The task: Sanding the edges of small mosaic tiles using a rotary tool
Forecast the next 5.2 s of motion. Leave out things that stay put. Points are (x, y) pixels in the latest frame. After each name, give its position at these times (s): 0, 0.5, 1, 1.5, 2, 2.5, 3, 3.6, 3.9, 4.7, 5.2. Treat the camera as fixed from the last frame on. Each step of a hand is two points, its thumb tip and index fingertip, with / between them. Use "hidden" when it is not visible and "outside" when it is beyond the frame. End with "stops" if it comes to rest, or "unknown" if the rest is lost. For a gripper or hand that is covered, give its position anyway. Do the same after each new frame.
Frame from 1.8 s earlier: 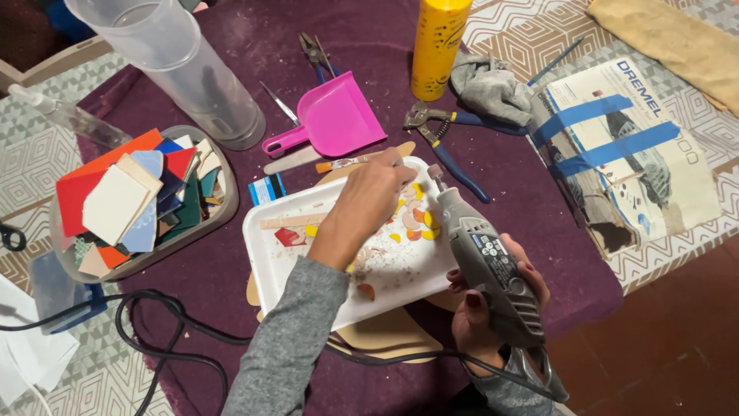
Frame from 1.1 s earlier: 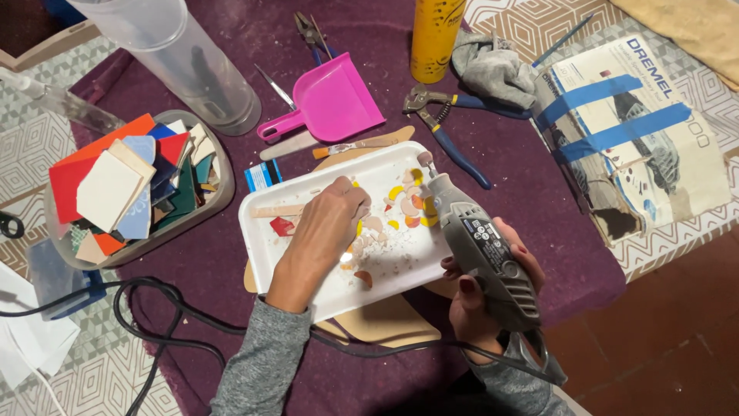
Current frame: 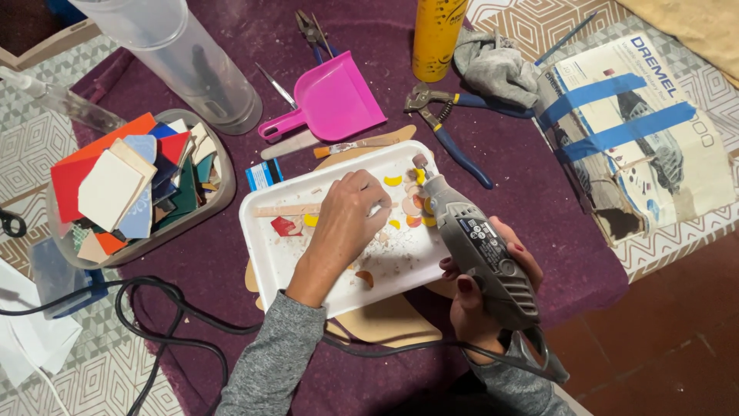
gray Dremel rotary tool: (485, 254) (483, 255) (483, 257) (475, 262) (472, 263) (460, 258) (450, 260) (445, 258) (433, 261) (403, 293) (384, 299)
tiny yellow mosaic tile piece: hidden hidden hidden hidden hidden hidden hidden (344, 235) (313, 215) (303, 219) (312, 225)
small yellow crescent tile piece: hidden (379, 191) (360, 191) stops
left hand: (381, 206)/(383, 209) (369, 189)/(368, 186) (354, 196)/(358, 179) (379, 251)/(379, 248) (352, 209)/(359, 203) (334, 252)/(353, 254) (344, 256)/(348, 261) (346, 246)/(346, 240) (314, 223)/(316, 206) (306, 224)/(299, 210) (306, 230)/(275, 210)
right hand: (468, 280)/(511, 254) (468, 280)/(510, 254) (465, 284)/(520, 254) (460, 294)/(514, 260) (452, 291)/(503, 257) (445, 286)/(490, 249) (436, 290)/(480, 251) (437, 289)/(479, 249) (426, 294)/(464, 256) (400, 332)/(432, 294) (377, 337)/(402, 305)

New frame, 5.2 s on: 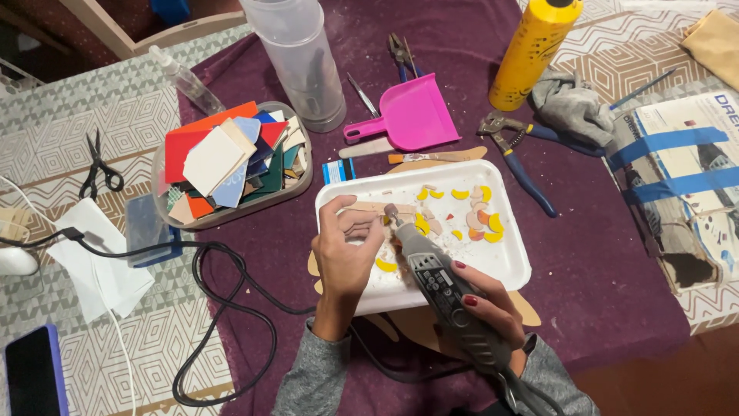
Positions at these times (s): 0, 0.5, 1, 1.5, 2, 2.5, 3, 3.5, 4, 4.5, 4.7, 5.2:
left hand: (376, 224)/(354, 200) (376, 225)/(356, 205) (374, 224)/(358, 206) (374, 224)/(360, 206) (373, 224)/(361, 207) (374, 225)/(362, 207) (372, 220)/(361, 207) (367, 219)/(363, 208) (364, 214)/(365, 207) (362, 214)/(365, 207) (366, 223)/(363, 204) (365, 217)/(373, 209)
right hand: (439, 330)/(468, 302) (433, 329)/(463, 299) (433, 333)/(463, 299) (432, 333)/(460, 300) (432, 336)/(458, 300) (435, 328)/(470, 302) (430, 331)/(464, 303) (432, 332)/(465, 300) (432, 327)/(461, 298) (430, 325)/(459, 298) (432, 324)/(463, 298) (426, 326)/(453, 294)

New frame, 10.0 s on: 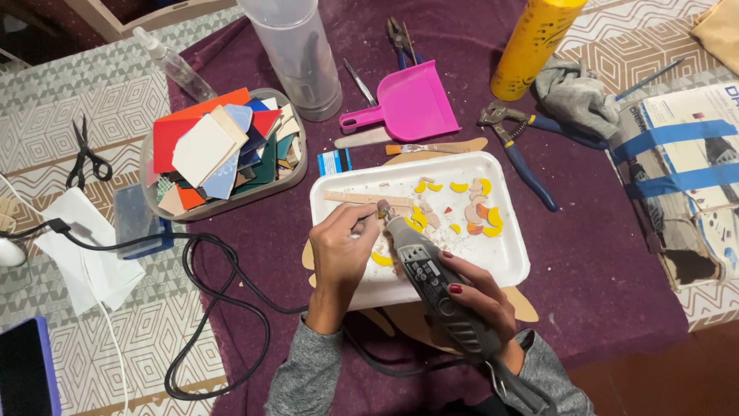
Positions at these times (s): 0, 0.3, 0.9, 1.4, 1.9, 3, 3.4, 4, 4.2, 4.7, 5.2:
gray Dremel rotary tool: (438, 284) (437, 285) (448, 282) (440, 283) (441, 283) (455, 275) (456, 276) (464, 277) (468, 279) (458, 286) (454, 286)
tiny yellow mosaic tile piece: (380, 214) (379, 214) (377, 210) (376, 211) (377, 211) (367, 206) (366, 203) (371, 201) (377, 205) (383, 212) (383, 214)
left hand: (370, 215)/(380, 207) (372, 213)/(378, 208) (373, 217)/(370, 207) (370, 216)/(370, 206) (370, 216)/(373, 209) (367, 215)/(361, 208) (368, 209)/(365, 199) (371, 205)/(373, 192) (380, 215)/(372, 191) (381, 215)/(356, 201) (375, 213)/(362, 204)
right hand: (428, 320)/(452, 288) (426, 321)/(450, 289) (434, 320)/(464, 285) (430, 318)/(456, 286) (428, 316)/(458, 288) (440, 314)/(471, 276) (442, 317)/(472, 276) (442, 316)/(482, 279) (443, 317)/(485, 280) (442, 313)/(477, 286) (438, 316)/(471, 289)

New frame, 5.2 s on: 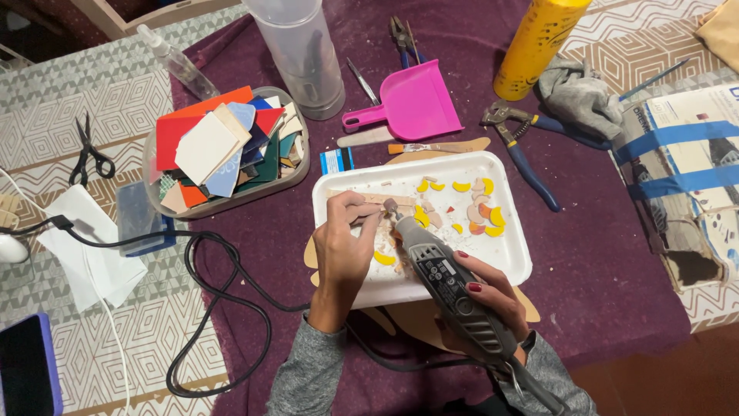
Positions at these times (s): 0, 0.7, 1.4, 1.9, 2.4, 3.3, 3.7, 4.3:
left hand: (375, 212)/(362, 203) (376, 212)/(364, 206) (375, 211)/(365, 208) (373, 211)/(363, 208) (378, 214)/(377, 193) (372, 218)/(362, 200) stops

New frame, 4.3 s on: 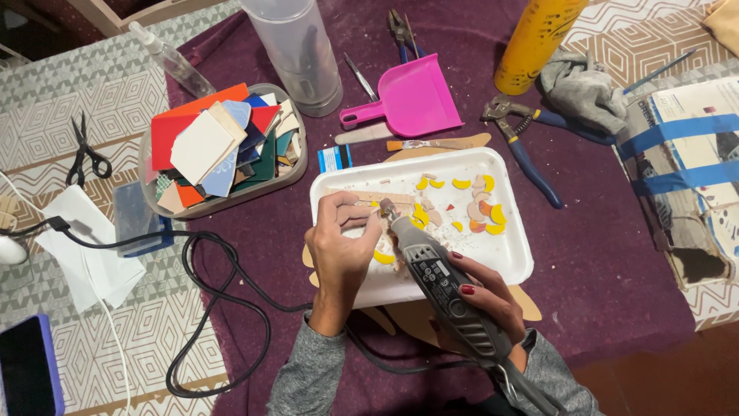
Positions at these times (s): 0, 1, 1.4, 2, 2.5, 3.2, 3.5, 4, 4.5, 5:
left hand: (373, 217)/(355, 201) (375, 216)/(357, 207) (373, 216)/(357, 207) (370, 214)/(360, 209) (375, 216)/(362, 208) (377, 217)/(357, 206) (374, 217)/(351, 202) (372, 220)/(352, 203) (372, 211)/(376, 202) (375, 217)/(366, 202)

